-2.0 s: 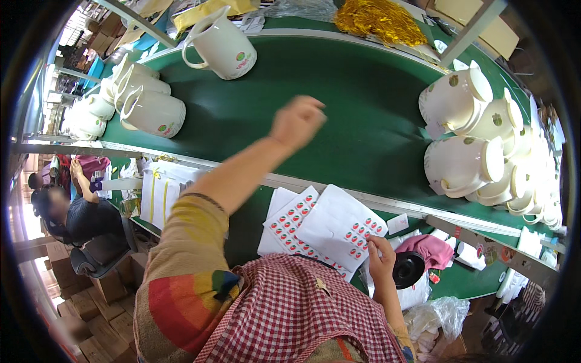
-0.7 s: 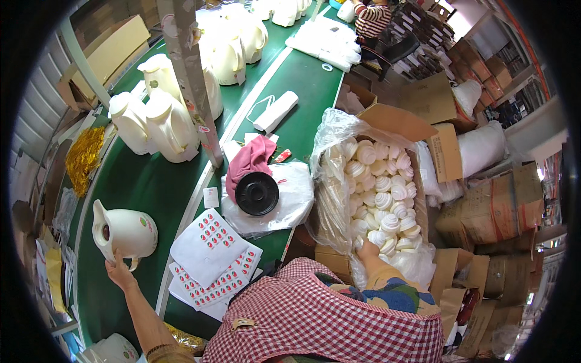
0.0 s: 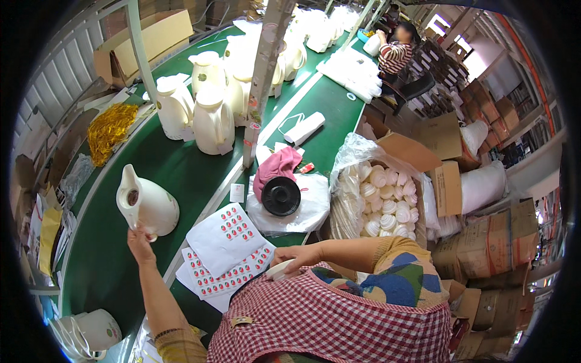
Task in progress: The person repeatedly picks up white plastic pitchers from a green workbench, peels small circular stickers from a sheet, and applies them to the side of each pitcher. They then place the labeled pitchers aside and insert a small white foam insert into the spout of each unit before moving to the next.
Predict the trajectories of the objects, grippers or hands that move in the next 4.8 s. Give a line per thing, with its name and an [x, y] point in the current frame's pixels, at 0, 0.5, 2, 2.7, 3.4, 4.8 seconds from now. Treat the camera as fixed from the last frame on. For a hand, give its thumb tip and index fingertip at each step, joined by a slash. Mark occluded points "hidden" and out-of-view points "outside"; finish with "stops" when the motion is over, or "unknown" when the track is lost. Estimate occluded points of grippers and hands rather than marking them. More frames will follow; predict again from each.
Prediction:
white plastic pitcher: [149, 205] [137, 210] [139, 220] [140, 212] [143, 207] [136, 215]
white round pitcher lid: [281, 268] [160, 210] [130, 192] [132, 189] [126, 197] [120, 207]
left hand: [139, 222]/[142, 225] [155, 220]/[158, 219] [158, 209]/[159, 210] [158, 209]/[160, 211] [159, 210]/[161, 210] [147, 219]/[152, 224]
right hand: [286, 275]/[272, 267] [193, 215]/[163, 182] [142, 198]/[124, 175] [122, 177]/[121, 159] [148, 199]/[119, 181] [217, 229]/[206, 216]

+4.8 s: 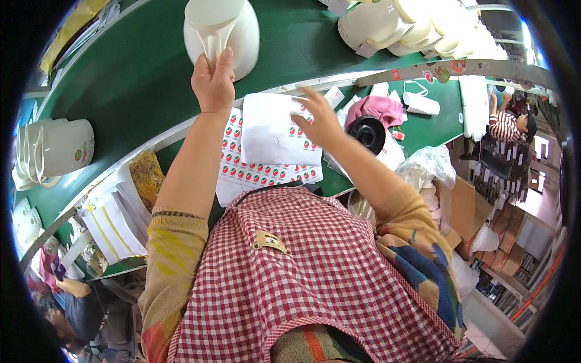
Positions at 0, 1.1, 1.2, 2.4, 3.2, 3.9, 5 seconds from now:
white plastic pitcher: [221, 34] [250, 43] stops
white round pitcher lid: [214, 9] [244, 11] stops
partly used sticker sheet: [277, 129] [277, 129] [277, 129] [248, 154] [232, 151] [255, 133] [223, 146]
stack of sticker sheets: [263, 171] [263, 171] [263, 171] [292, 159] [297, 163] [289, 149] [289, 149]
left hand: [227, 49]/[227, 59] [273, 170]/[273, 170] [270, 168]/[268, 165] [216, 171]/[209, 161] [205, 172]/[201, 151] [261, 156]/[255, 145] [256, 161]/[252, 150]
right hand: [292, 118]/[294, 97] [296, 173]/[297, 154] [296, 173]/[297, 154] [301, 170]/[303, 161] [307, 141]/[309, 129] [287, 134]/[295, 119] [273, 152]/[270, 150]

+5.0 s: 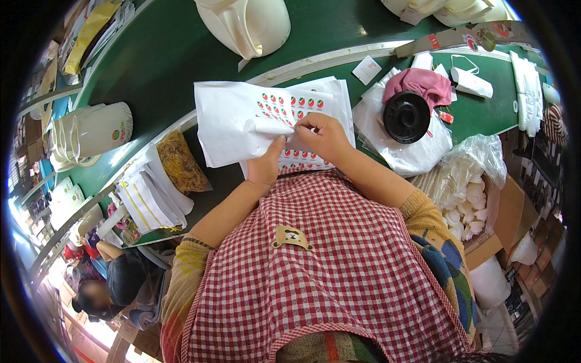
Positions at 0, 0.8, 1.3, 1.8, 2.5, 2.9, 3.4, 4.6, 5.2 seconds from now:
white plastic pitcher: [248, 23] [248, 23] [259, 7] [253, 4] [256, 3] [259, 4] outside outside outside
partly used sticker sheet: [245, 123] [275, 117] stops
small red-green sticker: [294, 127] [331, 82] [319, 37] [276, 8] [281, 15] [280, 16] [293, 7] hidden hidden
left hand: [281, 138]/[277, 126] [250, 78]/[244, 68] outside outside outside outside outside [247, 93]/[250, 87] [191, 112]/[190, 108]
right hand: [299, 129]/[297, 127] [339, 86]/[334, 84] [329, 41]/[327, 37] [290, 16]/[281, 9] [298, 25]/[285, 17] [284, 41]/[274, 11] [334, 73]/[331, 54] [459, 205]/[457, 207] [431, 212]/[444, 213]

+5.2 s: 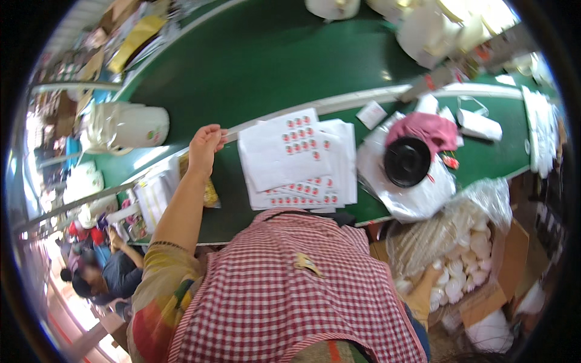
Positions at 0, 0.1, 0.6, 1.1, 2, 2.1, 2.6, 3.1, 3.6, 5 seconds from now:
white plastic pitcher: [141, 126] [141, 126] [151, 115] [158, 92] [257, 76] [254, 78] [254, 77] [253, 77] [253, 74] [266, 69]
white round pitcher lid: [438, 265] [452, 273] [365, 239] [357, 236] [273, 56] [270, 56] [268, 54] [268, 51] [264, 44] [275, 51]
left hand: [216, 130]/[216, 127] [179, 126]/[177, 125] [129, 136]/[120, 134] [153, 105]/[150, 103] [267, 93]/[257, 82] [267, 92]/[256, 82] [267, 90]/[257, 82] [264, 84]/[255, 81] [257, 82]/[247, 80] [278, 81]/[262, 78]
right hand: [434, 264]/[447, 266] [454, 268]/[463, 275] [374, 239]/[367, 216] [359, 256]/[367, 206] [300, 78]/[266, 32] [301, 76]/[259, 37] [309, 68]/[254, 55] [289, 70]/[261, 38] [282, 43]/[284, 14] [283, 72]/[269, 40]

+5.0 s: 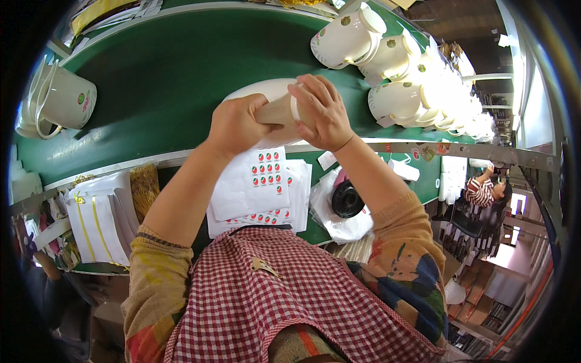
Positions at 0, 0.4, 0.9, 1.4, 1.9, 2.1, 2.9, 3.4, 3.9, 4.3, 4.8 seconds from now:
white plastic pitcher: [268, 109] [274, 98] [254, 96] [254, 96] [254, 96] [254, 96] [254, 96] [254, 96] [254, 96] [254, 96] [274, 90]
white round pitcher lid: [304, 107] [296, 75] [254, 67] [254, 67] [254, 67] [254, 67] [254, 67] [254, 67] [254, 67] [254, 67] [254, 52]
partly used sticker sheet: [251, 184] [251, 184] [251, 184] [244, 182] [240, 179] [238, 173] [231, 177] [232, 178] [227, 177] [240, 183] [240, 183]
small red-green sticker: hidden hidden hidden hidden hidden hidden hidden hidden [251, 184] [282, 165] [300, 144]
left hand: [280, 127]/[264, 118] [269, 107]/[254, 99] [227, 166]/[214, 155] [225, 197]/[215, 191] [209, 175]/[215, 171] [235, 206]/[237, 191] [224, 190]/[230, 182] [225, 192]/[229, 183] [223, 194]/[229, 186] [224, 229]/[222, 219] [274, 75]/[276, 78]
right hand: [293, 123]/[293, 88] [307, 122]/[326, 92] [258, 209]/[261, 180] [254, 213]/[260, 178] [257, 208]/[251, 187] [258, 204]/[251, 185] [248, 190]/[250, 187] [250, 191]/[252, 189] [255, 187]/[253, 186] [287, 170]/[283, 169] [305, 150]/[302, 147]

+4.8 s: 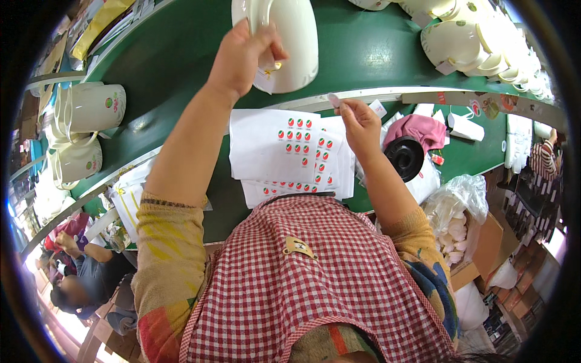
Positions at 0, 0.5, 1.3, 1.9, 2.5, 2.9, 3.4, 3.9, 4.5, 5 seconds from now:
white plastic pitcher: [280, 44] [289, 45] [286, 44] [286, 43] [309, 33] [417, 30] [424, 33] stops
white plastic pitcher: [95, 107] [95, 107] [95, 107] [95, 107] [95, 107] [95, 107] [95, 107] [95, 107] [201, 46] [282, 59]
white round pitcher lid: [238, 12] outside [227, 1] [228, 1] outside [447, 16] [457, 16] stops
partly used sticker sheet: [274, 145] [274, 145] [274, 145] [274, 145] [274, 145] [274, 145] [287, 155] [286, 147] [274, 141] [274, 141]
small red-green sticker: [333, 100] [291, 92] [303, 57] [300, 57] [333, 72] hidden hidden hidden hidden hidden
left hand: [270, 28]/[276, 30] outside outside outside [343, 13]/[341, 7] [421, 75]/[421, 68] [356, 58]/[358, 42] [84, 129]/[74, 134] [150, 60]/[149, 54] [239, 61]/[236, 59]
right hand: [341, 106]/[337, 103] [301, 103]/[301, 97] [318, 72]/[310, 63] [311, 81]/[305, 64] [351, 130]/[354, 109] [352, 167]/[351, 157] [345, 162]/[342, 152] [333, 173]/[331, 163] [408, 268]/[409, 270] [403, 257]/[414, 261]

